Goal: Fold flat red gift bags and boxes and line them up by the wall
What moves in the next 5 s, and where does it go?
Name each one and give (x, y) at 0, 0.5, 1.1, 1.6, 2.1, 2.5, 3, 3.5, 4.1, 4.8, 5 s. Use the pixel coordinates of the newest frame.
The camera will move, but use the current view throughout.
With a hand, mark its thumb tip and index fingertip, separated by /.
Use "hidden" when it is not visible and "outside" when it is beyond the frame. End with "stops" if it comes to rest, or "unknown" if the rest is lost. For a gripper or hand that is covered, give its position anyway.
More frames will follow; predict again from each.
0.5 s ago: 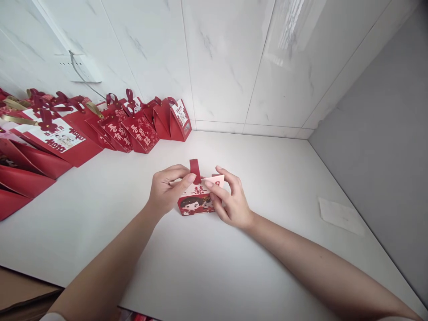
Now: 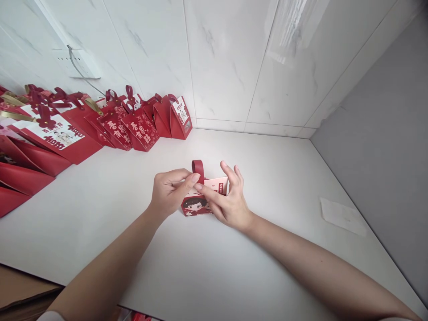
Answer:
red and pink gift box with cartoon couple: (201, 197) (201, 198) (199, 191) (195, 187) (198, 166) (204, 160) (207, 170) (207, 168) (208, 158) (212, 171) (213, 170)
left hand: (196, 176)/(192, 193) (198, 185)/(200, 183) (192, 177)/(193, 182) (190, 171)/(189, 175) (183, 161)/(198, 163) (188, 165)/(191, 158) (192, 174)/(218, 171) (193, 170)/(208, 162) (190, 165)/(196, 158) (193, 172)/(202, 165) (194, 172)/(203, 165)
right hand: (210, 196)/(194, 185) (212, 195)/(198, 188) (206, 194)/(200, 179) (208, 195)/(203, 172) (214, 181)/(212, 163) (221, 172)/(222, 161) (211, 194)/(221, 163) (213, 190)/(214, 167) (218, 182)/(218, 159) (217, 181)/(222, 159) (217, 180)/(222, 159)

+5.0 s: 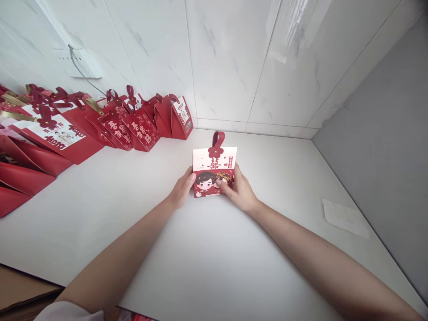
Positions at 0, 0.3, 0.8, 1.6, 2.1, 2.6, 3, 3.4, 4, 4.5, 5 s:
red and pink gift box with cartoon couple: (214, 171) (213, 172) (200, 165) (211, 168) (212, 177) (210, 177) (211, 177) (213, 170) (220, 191) (225, 192) (224, 191)
left hand: (195, 173)/(204, 166) (198, 174)/(204, 166) (183, 161)/(191, 159) (184, 164)/(201, 162) (207, 185)/(199, 160) (208, 186)/(200, 161) (208, 185)/(200, 160) (196, 172)/(195, 154) (218, 208)/(220, 187) (217, 207)/(220, 186) (215, 199)/(215, 177)
right hand: (219, 181)/(224, 160) (218, 181)/(223, 160) (213, 193)/(221, 159) (222, 177)/(218, 175) (209, 192)/(220, 162) (211, 192)/(212, 169) (212, 192)/(211, 169) (214, 196)/(195, 192) (229, 179)/(212, 174) (256, 180)/(242, 171) (259, 185)/(249, 183)

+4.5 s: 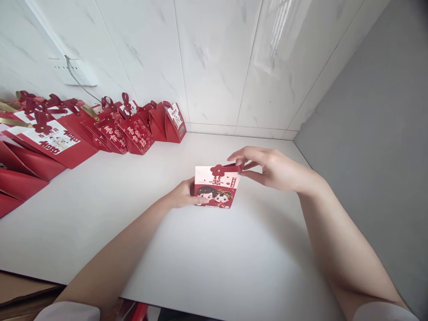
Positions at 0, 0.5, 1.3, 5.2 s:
red and pink gift box with cartoon couple: (216, 186) (214, 185) (200, 174) hidden
left hand: (210, 201)/(212, 183) (207, 194)/(208, 176) (204, 185)/(199, 170) outside
right hand: (240, 173)/(228, 165) (241, 176)/(234, 175) (222, 170)/(218, 153) outside

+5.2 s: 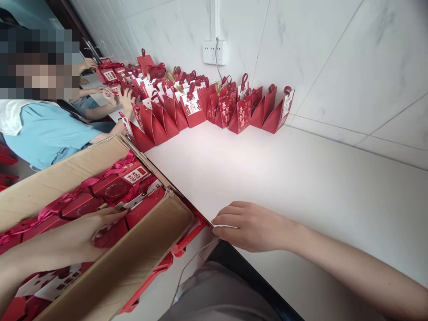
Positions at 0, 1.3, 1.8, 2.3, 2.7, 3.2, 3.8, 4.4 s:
red floral gift box with gold characters: (241, 115) hidden (266, 137) (290, 180) (288, 184) (290, 188) stops

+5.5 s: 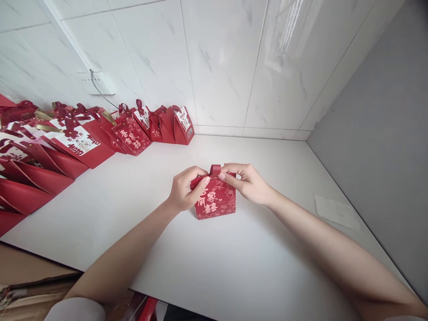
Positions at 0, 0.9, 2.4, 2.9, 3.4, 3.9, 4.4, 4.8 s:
red floral gift box with gold characters: (215, 196) (216, 199) (214, 163) stops
left hand: (208, 179)/(206, 183) (217, 185)/(214, 189) (202, 170)/(208, 162) stops
right hand: (220, 174)/(216, 182) (219, 180)/(213, 160) (227, 172)/(221, 161) stops

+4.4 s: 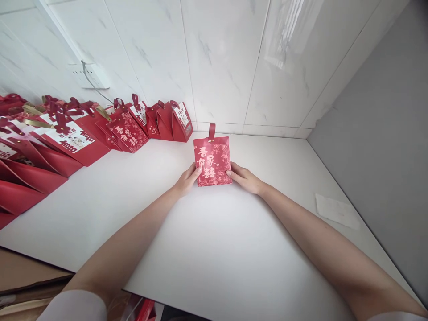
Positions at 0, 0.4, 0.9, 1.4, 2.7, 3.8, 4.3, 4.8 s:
left hand: (201, 167)/(206, 160) (201, 167)/(205, 160) (201, 167)/(205, 161) (202, 167)/(206, 162) (201, 168)/(205, 161) (202, 172)/(209, 156) (209, 178)/(209, 156) (209, 180)/(209, 156)
right hand: (227, 171)/(220, 161) (227, 171)/(220, 160) (227, 171)/(220, 161) (227, 171)/(220, 161) (227, 171)/(221, 162) (223, 179)/(215, 168) (224, 182)/(213, 173) (226, 183)/(213, 173)

